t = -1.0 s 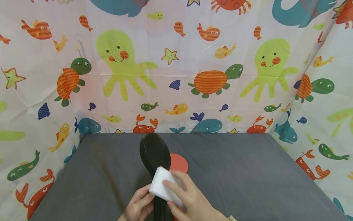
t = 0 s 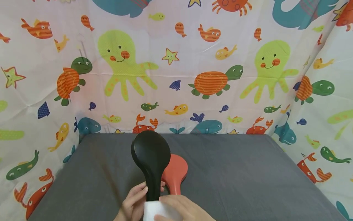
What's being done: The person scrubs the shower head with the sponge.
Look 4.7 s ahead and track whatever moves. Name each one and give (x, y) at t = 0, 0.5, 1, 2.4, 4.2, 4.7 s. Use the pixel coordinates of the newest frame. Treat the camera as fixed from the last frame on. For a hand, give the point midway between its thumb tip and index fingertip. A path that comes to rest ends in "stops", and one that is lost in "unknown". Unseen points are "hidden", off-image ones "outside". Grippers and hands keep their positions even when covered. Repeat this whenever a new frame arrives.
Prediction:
black shower head: (152, 165) (159, 167) (155, 166) (155, 165) (143, 160) (133, 163)
white sponge: (157, 212) (164, 192) (153, 218) (167, 189) (163, 210) (171, 195)
left hand: (155, 183) (159, 189) (160, 187) (158, 186) (149, 175) (140, 170)
right hand: (162, 215) (167, 198) (163, 220) (169, 196) (164, 216) (170, 198)

